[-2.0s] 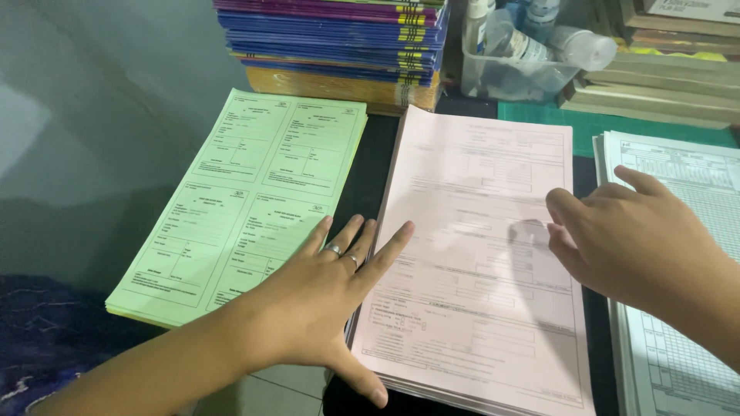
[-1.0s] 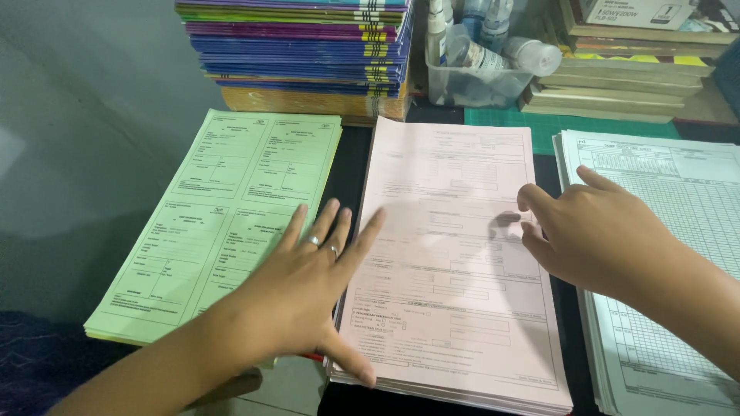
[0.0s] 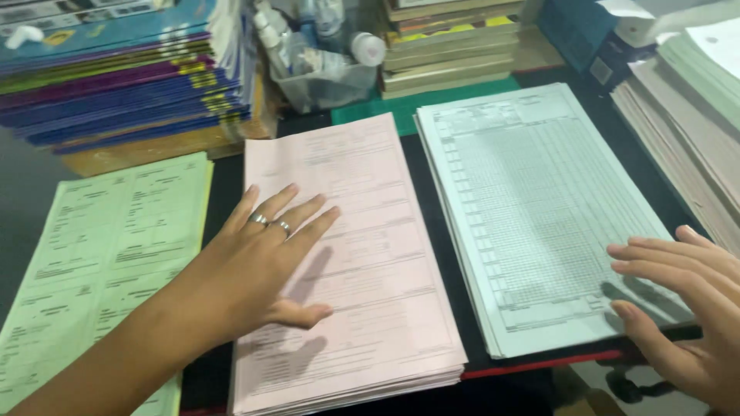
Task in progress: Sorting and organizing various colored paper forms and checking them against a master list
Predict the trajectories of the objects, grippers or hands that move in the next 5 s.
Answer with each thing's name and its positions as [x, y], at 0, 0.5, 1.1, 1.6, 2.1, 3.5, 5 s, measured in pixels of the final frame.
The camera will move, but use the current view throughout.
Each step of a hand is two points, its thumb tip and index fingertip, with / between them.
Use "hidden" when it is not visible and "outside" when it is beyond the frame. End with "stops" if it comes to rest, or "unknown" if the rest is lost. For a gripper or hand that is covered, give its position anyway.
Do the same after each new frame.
white printed form sheet: [724, 49] [724, 49] outside outside outside [561, 225] [561, 229]
left hand: [326, 317]/[334, 211] outside outside outside [649, 190]/[624, 206] [443, 191]/[441, 102] [446, 193]/[449, 111]
right hand: [613, 300]/[616, 263] [718, 397]/[693, 375] [723, 385]/[704, 376] [731, 382]/[711, 372] outside [563, 368]/[606, 302] [661, 328]/[700, 274]

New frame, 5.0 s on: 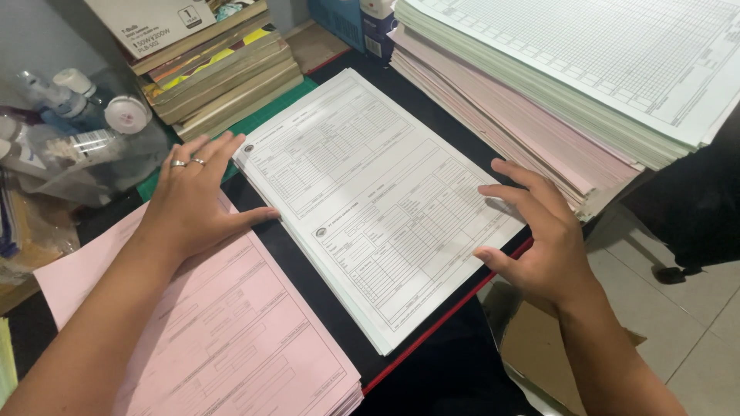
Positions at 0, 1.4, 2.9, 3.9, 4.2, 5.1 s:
white printed form sheet: [376, 205] [392, 202] hidden hidden hidden hidden
pale blue grid form sheet: [607, 44] [632, 44] [381, 188] stops
left hand: [275, 216]/[241, 136] [495, 41]/[503, 52] [281, 206]/[249, 112] [280, 204]/[243, 120] stops
right hand: [471, 252]/[481, 192] [498, 247]/[494, 204] [486, 222]/[475, 223] [476, 258]/[497, 211] [472, 259]/[485, 181] [462, 268]/[466, 190]

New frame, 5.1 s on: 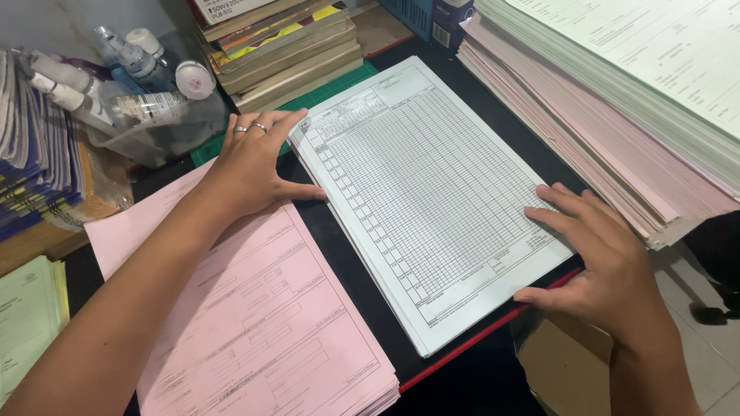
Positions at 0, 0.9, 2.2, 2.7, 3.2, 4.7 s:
green four-panel form sheet: [647, 46] [647, 46] [647, 46] [616, 86] [601, 106] [389, 161]
left hand: [325, 197]/[302, 109] [319, 199]/[307, 116] [296, 200]/[303, 125] [297, 198]/[306, 126] [296, 205]/[305, 131] [305, 101]/[323, 75]

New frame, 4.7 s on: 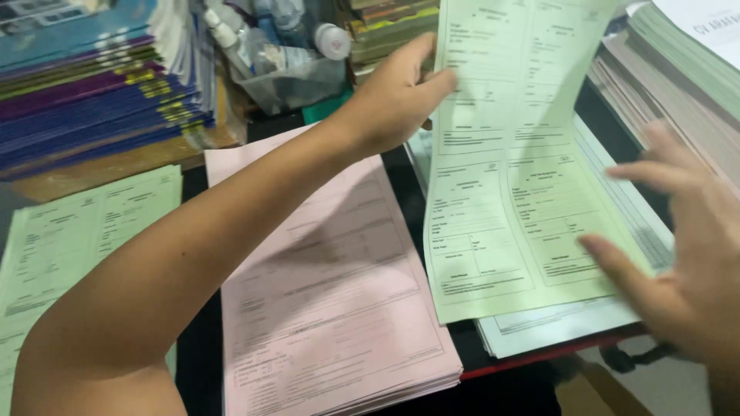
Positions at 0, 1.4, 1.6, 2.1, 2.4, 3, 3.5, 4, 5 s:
green four-panel form sheet: [518, 150] [35, 370] [37, 365] [77, 331] [101, 321] [60, 332] [61, 331] [64, 332] [83, 324]
left hand: [457, 74]/[475, 54] outside outside outside outside outside outside outside outside
right hand: [581, 248]/[611, 165] [79, 329]/[57, 319] [84, 323]/[51, 315] [134, 270]/[100, 269] outside/[17, 379] [86, 395]/[39, 337] [115, 336]/[133, 300] outside/[142, 388] [163, 209]/[166, 201]

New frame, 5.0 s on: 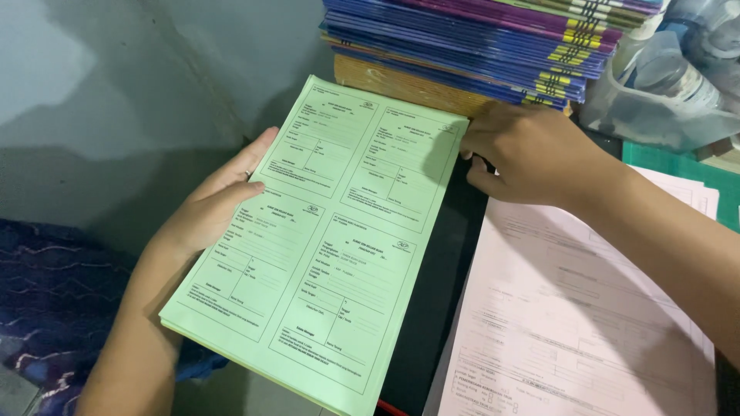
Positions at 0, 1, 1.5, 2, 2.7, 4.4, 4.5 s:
left hand: [258, 189]/[273, 132] [288, 193]/[271, 116] outside/[558, 314] outside/[521, 287] outside/[560, 335] outside/[689, 409] outside/[737, 405]
right hand: [471, 164]/[478, 159] outside outside outside outside unknown

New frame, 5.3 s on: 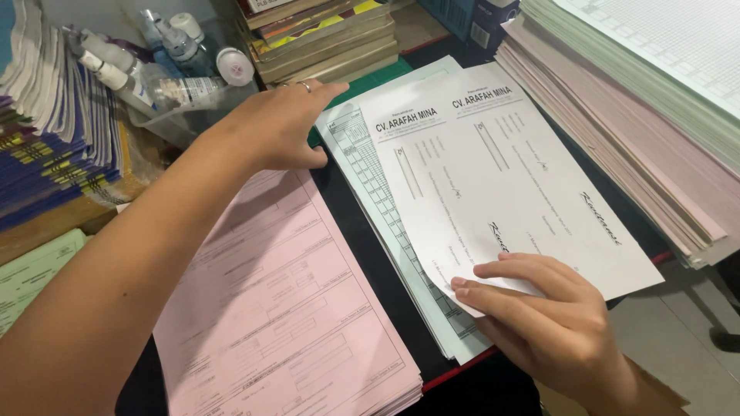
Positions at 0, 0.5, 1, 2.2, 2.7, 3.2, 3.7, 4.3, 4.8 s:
white CV. Arafah Mina receipt sheet: [503, 185] [475, 188] [472, 189] [464, 196] [469, 193] [458, 193] [445, 197] stops
left hand: [316, 156]/[346, 84] [329, 155]/[350, 85] [333, 154]/[351, 87] [331, 160]/[355, 82] [334, 158]/[351, 84] [252, 247]/[255, 175] outside/[137, 356] outside/[144, 373] outside/[139, 363]
right hand: [471, 306]/[461, 292] [455, 312]/[450, 304] [450, 325]/[452, 316] [549, 314]/[548, 204] [547, 310]/[553, 208] [550, 308]/[559, 204] [493, 394]/[487, 278] outside/[374, 348] outside/[373, 349]

